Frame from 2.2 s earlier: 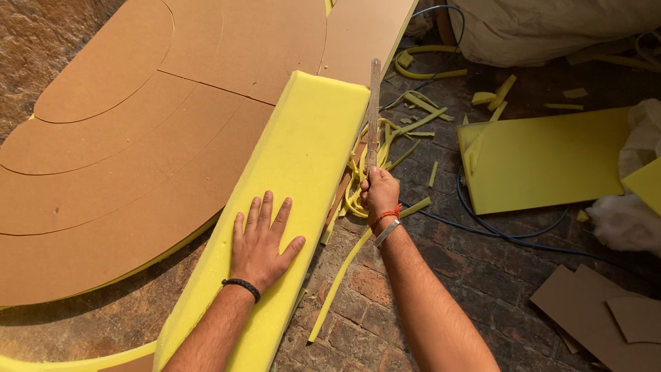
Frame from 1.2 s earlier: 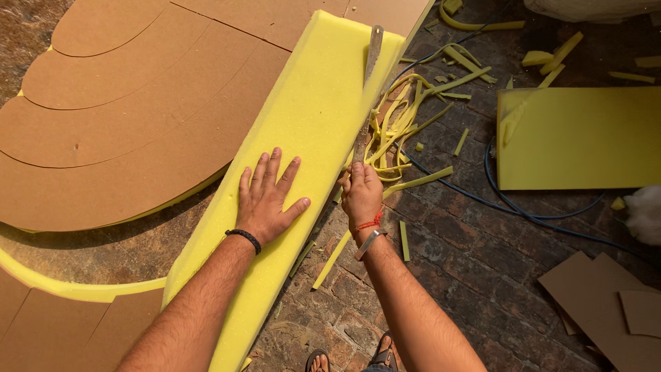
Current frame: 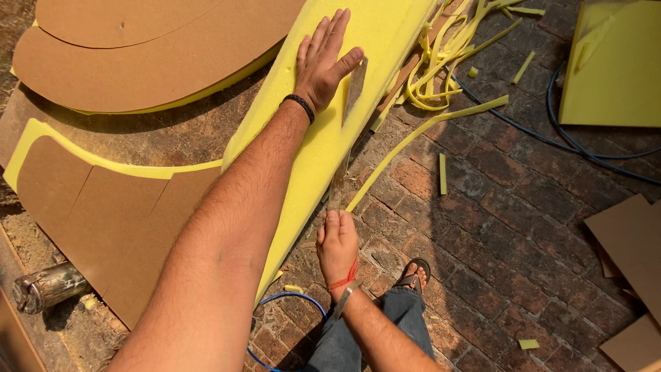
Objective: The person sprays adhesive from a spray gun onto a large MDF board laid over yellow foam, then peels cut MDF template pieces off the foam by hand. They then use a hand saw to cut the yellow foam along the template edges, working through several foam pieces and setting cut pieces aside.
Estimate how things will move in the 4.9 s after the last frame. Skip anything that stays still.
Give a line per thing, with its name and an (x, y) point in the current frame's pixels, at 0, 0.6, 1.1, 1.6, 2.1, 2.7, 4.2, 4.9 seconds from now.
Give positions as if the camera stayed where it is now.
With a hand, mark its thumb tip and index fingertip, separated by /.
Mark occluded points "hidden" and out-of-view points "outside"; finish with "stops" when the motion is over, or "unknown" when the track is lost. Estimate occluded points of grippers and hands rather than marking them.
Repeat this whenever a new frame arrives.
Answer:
long metal saw blade: (347, 134) (306, 236) (286, 258) (272, 248) (252, 281) (480, 303) (193, 296) (257, 282)
long yellow foam panel: (325, 93) (316, 109) (319, 123) (312, 142) (309, 158) (330, 120) outside outside
left hand: (371, 42)/outside (270, 227)/(260, 181) (268, 216)/(270, 167) (256, 209)/(273, 161) (248, 203)/(273, 158) (254, 246)/(206, 205) outside outside
right hand: (334, 203)/(325, 215) (301, 274)/(294, 280) (277, 307)/(269, 315) (261, 330)/(256, 340) (240, 355)/(234, 366) outside (264, 305)/(274, 311) (332, 311)/(341, 319)

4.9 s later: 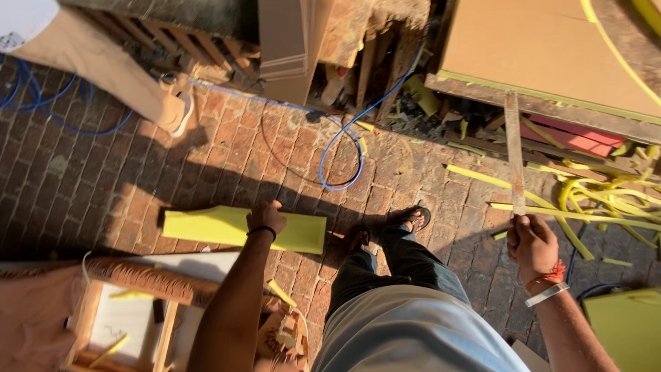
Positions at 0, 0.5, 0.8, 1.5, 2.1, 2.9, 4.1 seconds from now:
long metal saw blade: (514, 153) (582, 171) (614, 91) (455, 15) (476, 34) outside (583, 83)
pointed yellow foam piece with MDF backing: (542, 57) (542, 57) (542, 57) (523, 48) (535, 40) (531, 61) (552, 53)
curved yellow foam offcut strip: (629, 71) (629, 71) (629, 71) (629, 71) (629, 71) (629, 71) (589, 96)
left hand: (283, 215)/(280, 202) (430, 160)/(428, 139) (491, 108)/(476, 70) (499, 111)/(451, 57) (504, 108)/(454, 54) (544, 82)/(535, 32) (542, 139)/(520, 85)
right hand: (523, 217)/(513, 224) (587, 230)/(575, 234) (629, 152)/(617, 157) (503, 26)/(483, 14) (533, 48)/(502, 35) outside (598, 128)/(599, 107)

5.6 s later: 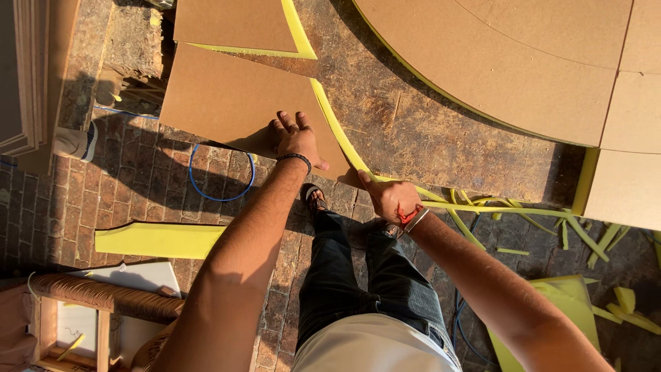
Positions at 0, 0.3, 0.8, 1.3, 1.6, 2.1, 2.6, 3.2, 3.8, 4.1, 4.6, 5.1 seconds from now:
long metal saw blade: (351, 165) (395, 216) (412, 206) (425, 218) (468, 307) (415, 280) (391, 205) (381, 188) (425, 198) (431, 224) (395, 202) (386, 204)
pointed yellow foam piece with MDF backing: (253, 106) (253, 109) (251, 109) (259, 120) (267, 127) (272, 124) (269, 121) (271, 103) (283, 109) (307, 140) stops
curved yellow foam offcut strip: (343, 139) (346, 147) (403, 174) (425, 188) (467, 239) (453, 221) stops
left hand: (327, 170)/(298, 110) (326, 169)/(297, 111) (328, 169)/(298, 109) (297, 188)/(297, 136) (273, 175)/(291, 136) (276, 164)/(298, 143) (272, 175)/(297, 128) (280, 157)/(300, 104) (275, 71)/(291, 68) (315, 113)/(323, 101) (287, 169)/(284, 166) (285, 176)/(282, 170)
right hand: (378, 196)/(363, 171) (409, 235)/(395, 210) (447, 272)/(443, 244) (432, 296)/(441, 267) (423, 340)/(446, 333) (373, 315)/(397, 310) (358, 266)/(379, 250) (356, 250)/(376, 234) (372, 253)/(399, 245) (376, 272)/(402, 267) (355, 257)/(379, 247) (350, 257)/(373, 246)

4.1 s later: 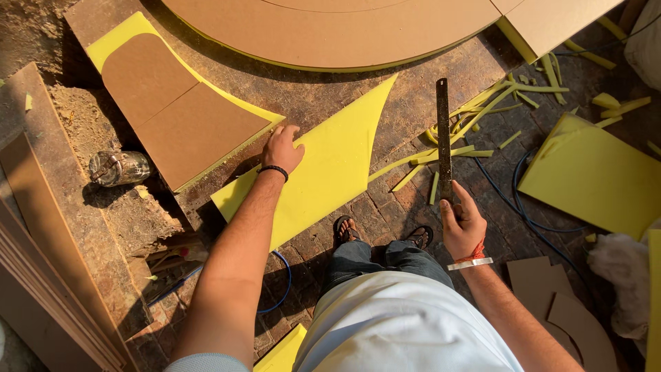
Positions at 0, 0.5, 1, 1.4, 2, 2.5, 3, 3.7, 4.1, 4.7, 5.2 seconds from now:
long metal saw blade: (444, 137) (408, 149) (404, 156) (432, 156) (470, 189) (462, 163) (425, 146) (467, 164) (449, 103) (425, 121) (410, 153)
pointed yellow foam piece with MDF backing: (310, 170) (309, 173) (309, 173) (313, 170) (311, 175) (303, 173) (299, 172) (348, 175) (349, 172) stops
left hand: (300, 147)/(299, 136) (312, 206)/(308, 206) (314, 212)/(310, 210) (300, 181)/(295, 182) (402, 166)/(397, 168) (378, 186)/(369, 192) (332, 197)/(323, 180) (407, 138)/(399, 108) (401, 136)/(397, 109) stops
right hand: (442, 204)/(455, 183) (419, 209)/(427, 188) (416, 213)/(423, 192) (428, 216)/(428, 215) (462, 244)/(455, 245) (469, 217)/(463, 220) (447, 198)/(442, 203) (455, 215)/(446, 218) (435, 151)/(427, 156) (416, 162)/(409, 168) (407, 187)/(401, 195)

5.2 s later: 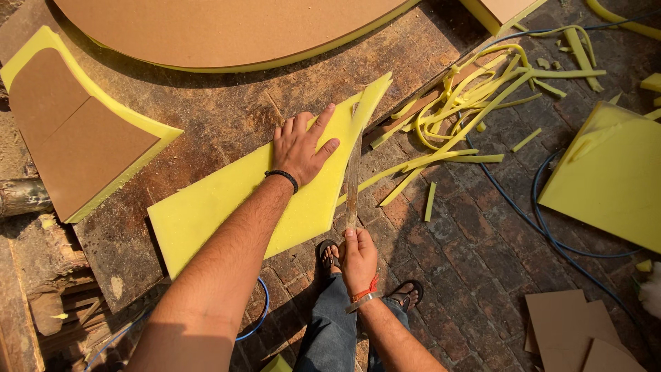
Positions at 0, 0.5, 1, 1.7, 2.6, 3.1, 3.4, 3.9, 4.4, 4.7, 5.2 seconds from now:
long metal saw blade: (353, 165) (339, 159) (329, 196) (383, 213) (321, 241) (310, 236) (264, 287) (291, 251) (377, 247) (355, 199) (320, 190)
pointed yellow foam piece with MDF backing: (263, 191) (263, 193) (265, 193) (314, 176) (318, 170) (322, 175) (321, 178) (325, 175) (249, 98) (242, 125) (229, 129)
left hand: (338, 140)/(330, 106) (333, 136)/(325, 103) (331, 135)/(318, 93) (331, 208)/(329, 145) (340, 173)/(339, 130) (340, 162)/(345, 126) (341, 160)/(347, 124) (328, 171)/(287, 103) (241, 128)/(225, 125) (278, 156)/(265, 115) (292, 160)/(288, 118)
right hand: (350, 209)/(343, 220) (342, 234)/(335, 244) (328, 277)/(321, 288) (352, 270)/(343, 271) (306, 269)/(295, 274) (279, 289)/(268, 296) (244, 315)/(234, 320) (262, 316)/(253, 321) (333, 292)/(324, 296) (331, 258)/(322, 262) (301, 232)/(292, 238)

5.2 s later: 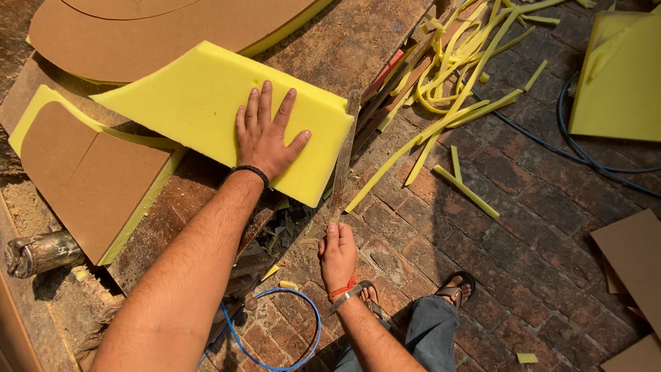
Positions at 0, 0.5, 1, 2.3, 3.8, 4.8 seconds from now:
long metal saw blade: (345, 155) (327, 179) (352, 159) (460, 29) (361, 175) (312, 222)
pointed yellow foam piece with MDF backing: (238, 116) (245, 111) (257, 113) (334, 93) (348, 120) (336, 143)
left hand: (308, 133)/(292, 90) (309, 130)/(295, 88) (334, 122)/(316, 84) (368, 102)/(340, 66) (359, 107)/(345, 69) (349, 108)/(346, 84)
right hand: (336, 204)/(329, 213) (320, 224)/(314, 236) (331, 248)/(324, 259) (434, 104)/(425, 114) (349, 215)/(341, 225) (290, 284)/(284, 290)

